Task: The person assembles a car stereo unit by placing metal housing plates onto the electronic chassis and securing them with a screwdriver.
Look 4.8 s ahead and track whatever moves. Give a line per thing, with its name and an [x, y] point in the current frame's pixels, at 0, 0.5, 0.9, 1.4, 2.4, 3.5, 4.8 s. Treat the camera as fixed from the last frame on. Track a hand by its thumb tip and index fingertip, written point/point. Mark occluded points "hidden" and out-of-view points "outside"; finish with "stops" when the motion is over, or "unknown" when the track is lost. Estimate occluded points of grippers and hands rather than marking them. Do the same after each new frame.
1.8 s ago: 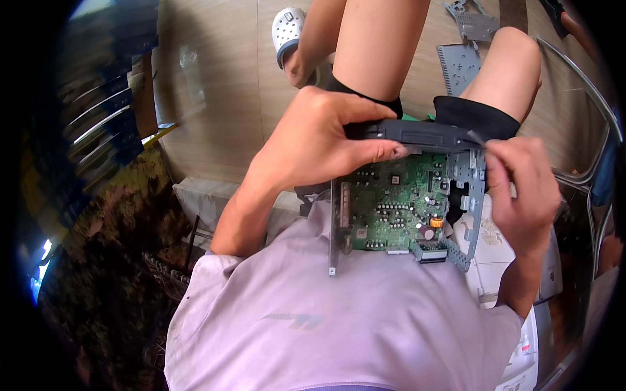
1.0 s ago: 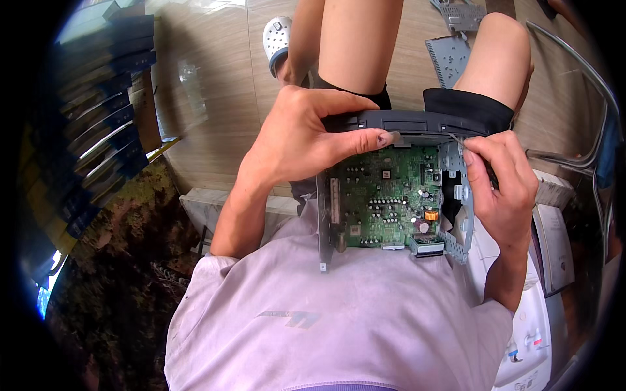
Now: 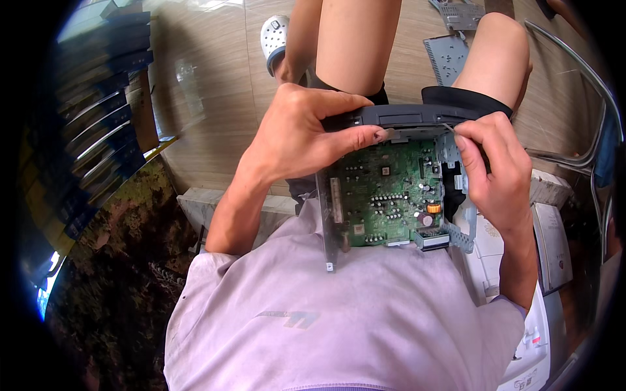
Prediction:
small screwdriver: [459, 135] [447, 129] [448, 128] [450, 136] [450, 127] [436, 135] [420, 134]
left hand: [376, 135]/[367, 103] [378, 132]/[370, 104] [377, 133]/[371, 106] [378, 139]/[373, 110] [366, 139]/[360, 99] [349, 162]/[357, 102] [357, 160]/[363, 108]
right hand: [464, 136]/[464, 129] [457, 131]/[454, 124] [453, 132]/[453, 123] [461, 149]/[454, 130] [455, 130]/[455, 124] [441, 139]/[443, 133] [419, 135]/[424, 132]

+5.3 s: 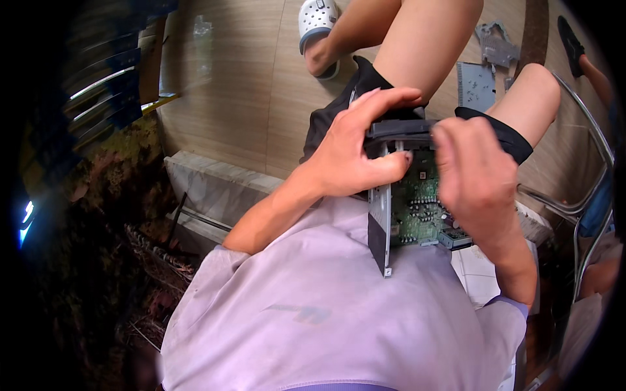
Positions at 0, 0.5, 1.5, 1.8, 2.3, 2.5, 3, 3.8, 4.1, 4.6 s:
car stereo unit with black faceplate: [428, 187] [430, 188] [432, 186] [431, 186] [432, 188] [431, 188] [431, 187] [426, 181] [431, 189] [456, 178]
small screwdriver: [458, 153] [454, 155] [454, 154] [455, 151] [449, 157] [446, 154] [446, 150] [491, 146] [491, 148] hidden
left hand: [401, 159]/[414, 94] [399, 163]/[412, 84] [401, 165]/[383, 56] [398, 166]/[384, 57] [403, 163]/[393, 64] [408, 163]/[389, 68] [393, 195]/[342, 115] [441, 217]/[333, 54] [452, 224]/[359, 57] [476, 191]/[436, 63]
right hand: [447, 138]/[450, 136] [456, 160]/[461, 155] [456, 159]/[459, 153] [457, 157]/[460, 153] [452, 161]/[457, 154] [447, 159]/[452, 152] [449, 152]/[451, 148] [484, 145]/[491, 146] [484, 146]/[490, 147] [494, 140]/[497, 138]

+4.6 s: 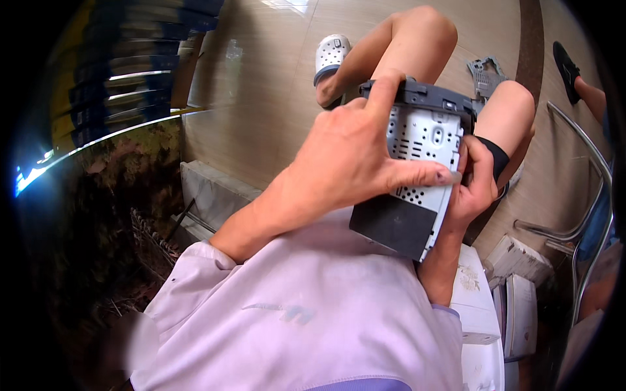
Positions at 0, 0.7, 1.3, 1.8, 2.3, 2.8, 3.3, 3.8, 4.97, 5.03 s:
car stereo unit with black faceplate: [415, 166] [409, 153] [402, 155] [397, 153] [405, 153] [412, 152] [410, 153] [410, 157] [418, 164] [415, 159]
small screwdriver: hidden hidden [461, 131] [458, 128] [463, 125] [463, 124] [462, 122] [462, 122] [509, 90] [517, 95]
left hand: [436, 179]/[394, 76] [415, 149]/[391, 67] [399, 112]/[376, 72] [389, 89]/[378, 66] [398, 109]/[399, 65] [426, 125]/[443, 87] [423, 134]/[450, 92] [425, 135]/[454, 98] [435, 150]/[459, 114] [435, 139]/[457, 100]
right hand: [456, 140]/[459, 138] [455, 134]/[458, 136] [459, 133]/[464, 133] [456, 130]/[461, 129] [466, 129]/[469, 127] [465, 127]/[468, 126] [462, 125]/[466, 123] [460, 124]/[465, 122] [490, 101]/[496, 100] [506, 99]/[511, 98]

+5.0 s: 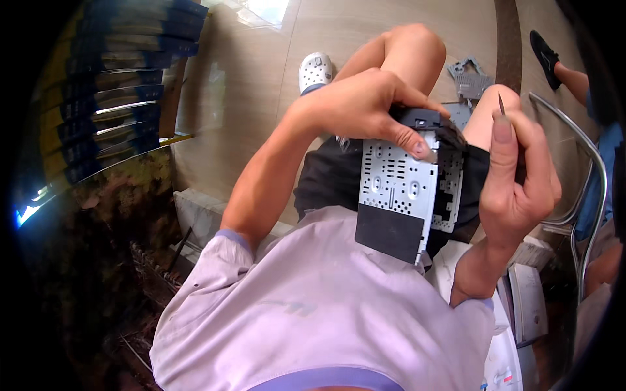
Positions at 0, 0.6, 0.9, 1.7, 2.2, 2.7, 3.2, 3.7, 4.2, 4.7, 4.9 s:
car stereo unit with black faceplate: [407, 180] [414, 182] [418, 183] [423, 181] [422, 181] [427, 181] stops
small screwdriver: [503, 111] [459, 141] [461, 141] [464, 138] [465, 135] [467, 135] [470, 129] [469, 130] [466, 131] [476, 130] [477, 128]
left hand: [425, 159]/[443, 116] [443, 156]/[449, 120] [448, 158]/[452, 121] [457, 158]/[455, 120] [451, 155]/[455, 122] [457, 156]/[454, 124] [467, 156]/[447, 124] [467, 164]/[447, 124] [462, 156]/[450, 118] stops
right hand: [492, 117]/[497, 115] [468, 150]/[467, 139] [467, 151]/[468, 141] [473, 152]/[468, 133] [475, 153]/[467, 131] [471, 144]/[470, 131] [480, 142]/[474, 129] [483, 142]/[477, 128] [478, 143]/[475, 127] [483, 138]/[483, 124] [487, 140]/[483, 124]

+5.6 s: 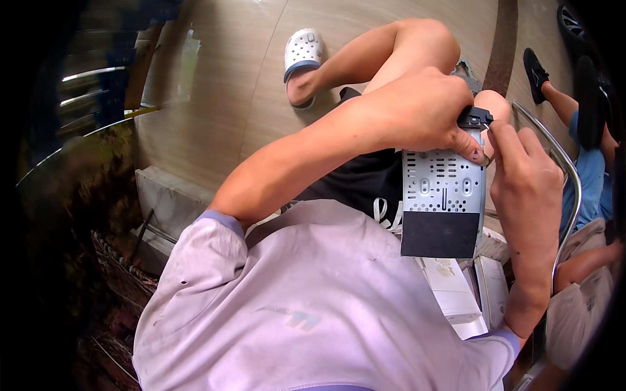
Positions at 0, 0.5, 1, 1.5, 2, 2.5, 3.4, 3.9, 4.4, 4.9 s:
car stereo unit with black faceplate: [444, 179] [444, 182] [442, 183] [438, 188] [420, 188] [437, 180] [440, 209] [431, 218] stops
small screwdriver: [488, 127] [490, 126] [495, 139] [501, 152] [478, 206] [491, 212] [503, 235] [476, 197] [471, 193] [469, 186]
left hand: [475, 163]/[456, 119] [475, 170]/[457, 118] [475, 177]/[468, 100] [471, 180]/[464, 104] [447, 176]/[453, 83] [409, 145]/[397, 74] [443, 185]/[440, 111] [430, 205]/[439, 122] [434, 205]/[443, 122] [436, 204]/[443, 122]
right hand: [503, 152]/[500, 134] [506, 144]/[509, 138] [504, 134]/[505, 132] [512, 164]/[518, 168] [442, 220]/[466, 192] [457, 202]/[449, 189] [487, 232]/[476, 230] [476, 209]/[481, 200] [476, 198]/[481, 195] [467, 200]/[479, 188]

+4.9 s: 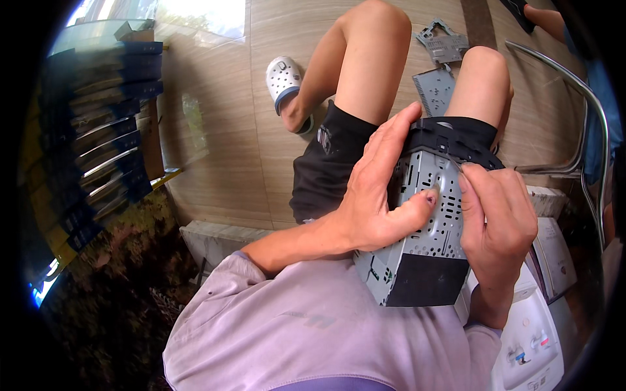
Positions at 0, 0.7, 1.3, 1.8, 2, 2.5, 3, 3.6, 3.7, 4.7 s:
car stereo unit with black faceplate: [426, 213] [424, 215] [421, 216] [421, 212] [422, 207] [428, 204] [426, 197] [403, 203] [398, 206] [411, 195]
small screwdriver: [460, 168] [459, 164] [459, 159] [465, 161] [468, 158] [487, 180] [498, 211] [479, 207] [474, 210] [482, 199]
left hand: [425, 200]/[410, 107] [429, 201]/[420, 112] [431, 201]/[415, 112] [438, 199]/[416, 107] [445, 200]/[415, 106] [419, 163]/[400, 133] [403, 155]/[395, 125] [408, 142]/[384, 98] [401, 138]/[381, 99] [402, 163]/[429, 130]
right hand: [464, 183]/[469, 167] [467, 188]/[465, 165] [481, 195]/[469, 167] [468, 171]/[470, 161] [469, 166]/[472, 157] [487, 183]/[490, 182] [475, 210]/[458, 185] [467, 220]/[437, 180] [466, 221]/[434, 182] [478, 208]/[451, 183]

